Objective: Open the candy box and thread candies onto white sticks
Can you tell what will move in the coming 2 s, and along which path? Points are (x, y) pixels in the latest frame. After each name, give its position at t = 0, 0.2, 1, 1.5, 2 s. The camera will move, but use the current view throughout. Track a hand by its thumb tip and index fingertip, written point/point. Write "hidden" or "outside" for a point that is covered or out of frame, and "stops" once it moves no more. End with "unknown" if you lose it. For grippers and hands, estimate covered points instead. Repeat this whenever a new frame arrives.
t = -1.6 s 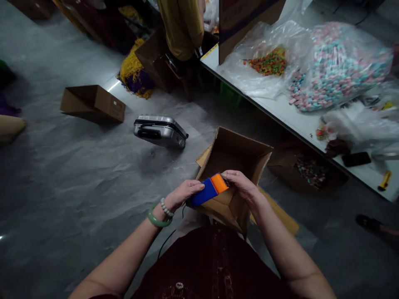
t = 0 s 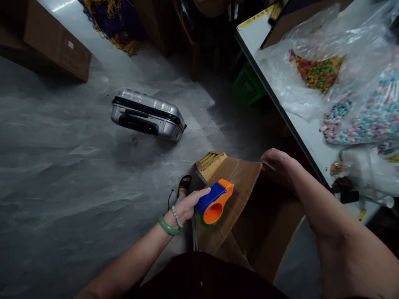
blue and orange tape dispenser: (214, 203) (217, 204) (215, 207) (191, 238) (185, 273)
open brown cardboard box: (251, 218) (250, 217) (250, 220) (253, 212) (257, 204)
left hand: (212, 189)/(215, 195) (214, 190)/(218, 196) (212, 191)/(216, 196) (187, 222)/(194, 226) (178, 260)/(185, 262)
right hand: (261, 157)/(265, 158) (262, 168)/(262, 167) (249, 173)/(239, 172) unknown

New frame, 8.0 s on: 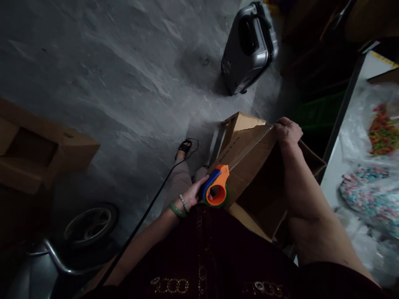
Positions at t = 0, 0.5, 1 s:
blue and orange tape dispenser: (216, 189) (203, 209) (208, 216)
open brown cardboard box: (265, 179) (263, 179) (258, 171)
left hand: (209, 176)/(214, 183) (194, 199)/(201, 202) (201, 205)/(207, 212)
right hand: (276, 125)/(275, 124) (277, 123)/(278, 120) (278, 119)/(283, 119)

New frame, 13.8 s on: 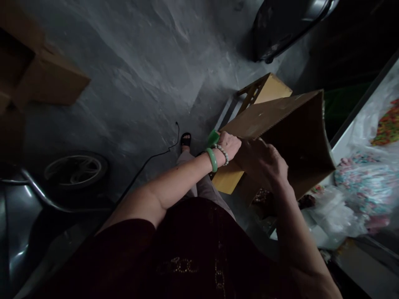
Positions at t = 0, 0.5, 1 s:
blue and orange tape dispenser: (213, 139) (224, 150) (234, 148)
open brown cardboard box: (284, 145) (295, 151) (297, 156)
left hand: (235, 144)/(234, 148) (240, 142)/(230, 140) (253, 135)/(242, 135)
right hand: (261, 158)/(270, 150) (252, 154)/(251, 150) (246, 158)/(244, 153)

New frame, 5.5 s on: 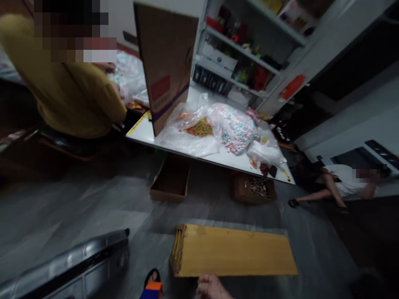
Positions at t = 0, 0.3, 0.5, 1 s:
blue and orange tape dispenser: hidden (199, 273) (218, 287) (266, 292)
right hand: (196, 288)/(199, 288) outside outside/(207, 295) outside

